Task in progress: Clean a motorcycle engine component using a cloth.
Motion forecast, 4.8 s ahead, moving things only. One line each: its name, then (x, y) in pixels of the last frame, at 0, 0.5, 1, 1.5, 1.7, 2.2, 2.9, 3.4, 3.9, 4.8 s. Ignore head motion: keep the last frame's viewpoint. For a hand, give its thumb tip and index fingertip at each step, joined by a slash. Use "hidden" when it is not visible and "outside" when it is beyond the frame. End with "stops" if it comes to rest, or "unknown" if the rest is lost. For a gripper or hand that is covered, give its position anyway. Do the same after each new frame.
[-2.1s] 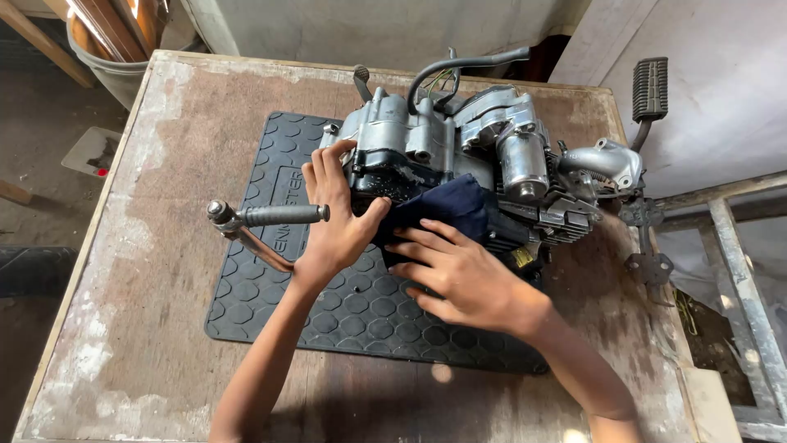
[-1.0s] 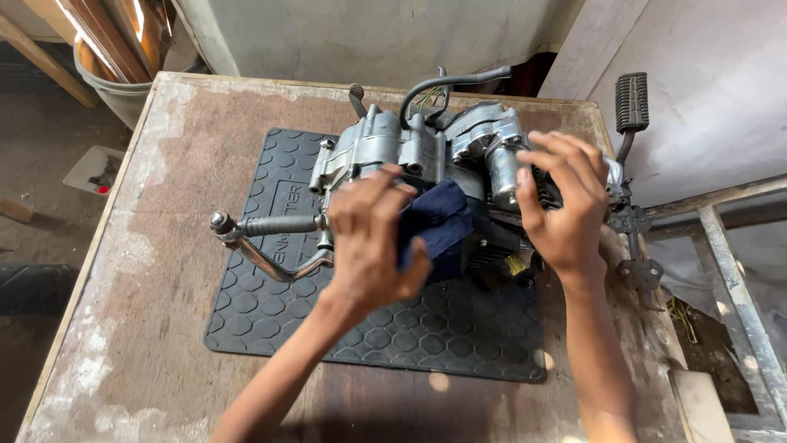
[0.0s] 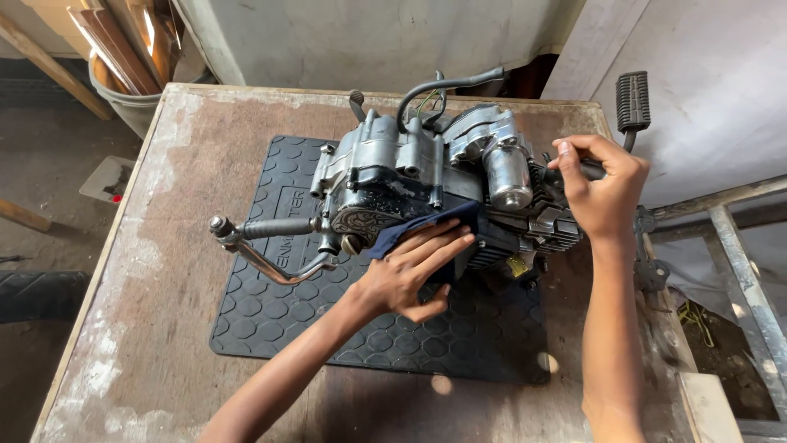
navy blue cloth: (425, 236) (400, 242) (405, 246) (429, 223) (423, 236) (425, 242) (421, 235) (395, 257) (427, 236) (426, 238)
left hand: (441, 288)/(467, 236) (430, 310)/(430, 250) (432, 304)/(430, 254) (453, 288)/(477, 236) (445, 288)/(462, 248) (456, 307)/(478, 262) (444, 266)/(467, 238) (417, 306)/(418, 263) (456, 297)/(477, 242) (452, 285)/(472, 247)
right hand: (564, 150)/(558, 143) (497, 178)/(506, 137) (470, 178)/(464, 177) (477, 178)/(469, 180) stops

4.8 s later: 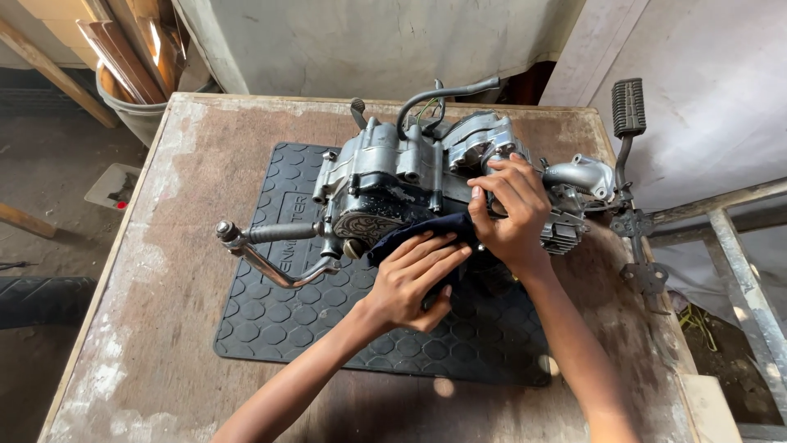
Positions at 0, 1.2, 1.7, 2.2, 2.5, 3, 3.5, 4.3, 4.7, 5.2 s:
navy blue cloth: (425, 241) (410, 256) (434, 243) (429, 248) (433, 245) (415, 254) (407, 264) (417, 262) (425, 245) (412, 262)
left hand: (450, 286)/(470, 249) (421, 289)/(421, 263) (459, 286)/(469, 260) (449, 285)/(453, 254) (454, 279)/(460, 257) (439, 297)/(435, 251) (427, 300)/(428, 265) (428, 303)/(414, 257) (444, 293)/(454, 243) (429, 300)/(423, 259)

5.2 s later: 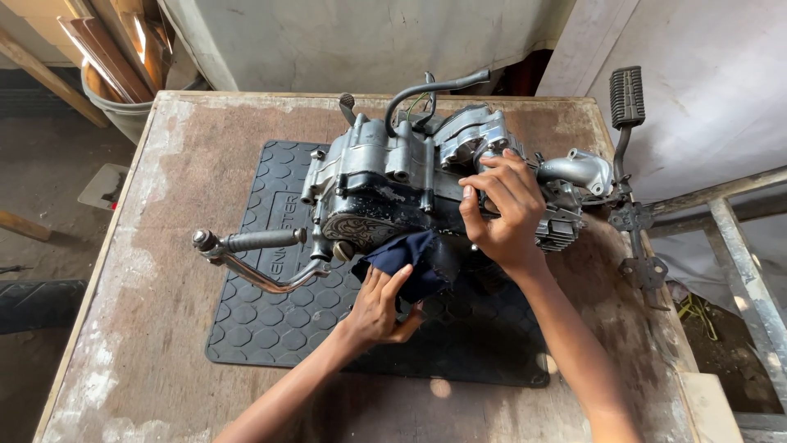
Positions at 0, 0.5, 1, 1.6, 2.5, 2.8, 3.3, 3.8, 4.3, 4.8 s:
navy blue cloth: (403, 262) (422, 245) (414, 255) (411, 257) (406, 253) (405, 255) (410, 238) (410, 257) (423, 232) (419, 249)
left hand: (422, 301)/(414, 259) (447, 290)/(455, 254) (433, 300)/(444, 264) (434, 301)/(445, 265) (424, 292)/(429, 256) (408, 293)/(413, 252) (431, 282)/(435, 232) (435, 301)/(435, 257) (459, 271)/(459, 229) (446, 291)/(451, 252)

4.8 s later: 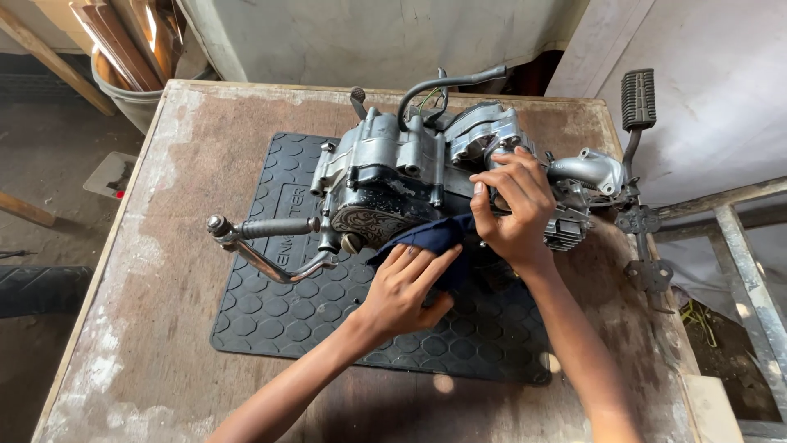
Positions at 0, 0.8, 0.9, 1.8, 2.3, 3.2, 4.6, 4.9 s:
navy blue cloth: (425, 244) (428, 241) (433, 232) (436, 239) (419, 256) (420, 252) (428, 243) (415, 260)
left hand: (451, 286)/(458, 248) (462, 281)/(466, 243) (464, 268)/(466, 235) (442, 270)/(462, 242) (415, 291)/(441, 259) (436, 294)/(453, 257) (445, 290)/(463, 250) (422, 302)/(429, 268)

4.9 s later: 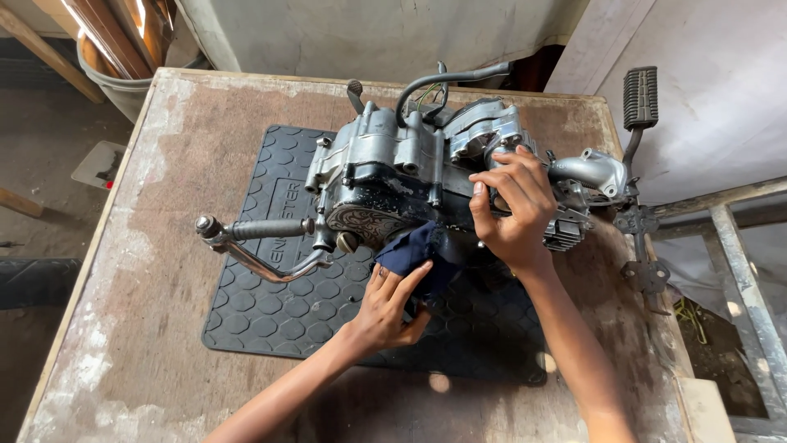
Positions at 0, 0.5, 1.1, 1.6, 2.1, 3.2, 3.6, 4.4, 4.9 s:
navy blue cloth: (413, 258) (432, 235) (416, 249) (426, 242) (428, 240) (431, 230) (419, 249) (423, 246) (424, 255)
left hand: (420, 301)/(428, 267) (457, 280)/(470, 248) (435, 291)/(451, 249) (447, 285)/(465, 249) (452, 288)/(473, 244) (458, 273)/(471, 236) (437, 294)/(453, 256) (451, 288)/(466, 253) (447, 295)/(462, 262)

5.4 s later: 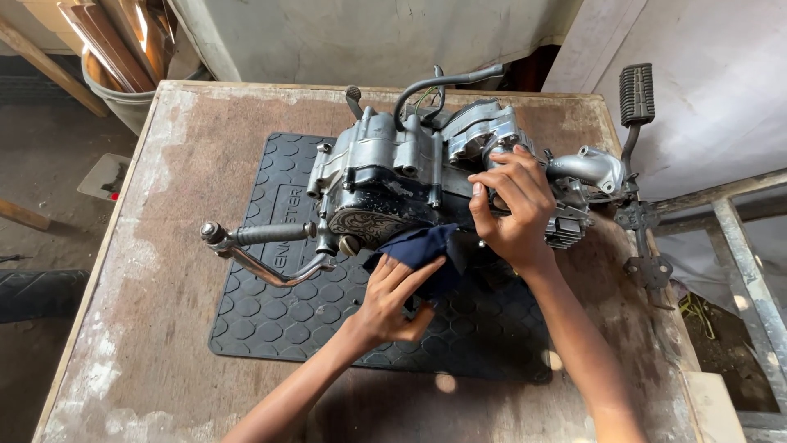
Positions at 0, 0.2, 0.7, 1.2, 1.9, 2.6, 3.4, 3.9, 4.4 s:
navy blue cloth: (417, 255) (415, 260) (427, 245) (420, 255) (414, 273) (428, 234) (431, 241) (408, 256) (432, 240)
left hand: (433, 296)/(447, 257) (420, 308)/(437, 267) (449, 289)/(471, 253) (442, 302)/(460, 261) (422, 310)/(445, 285) (448, 281)/(461, 245) (453, 297)/(472, 254) (422, 305)/(429, 259) (451, 298)/(476, 254)

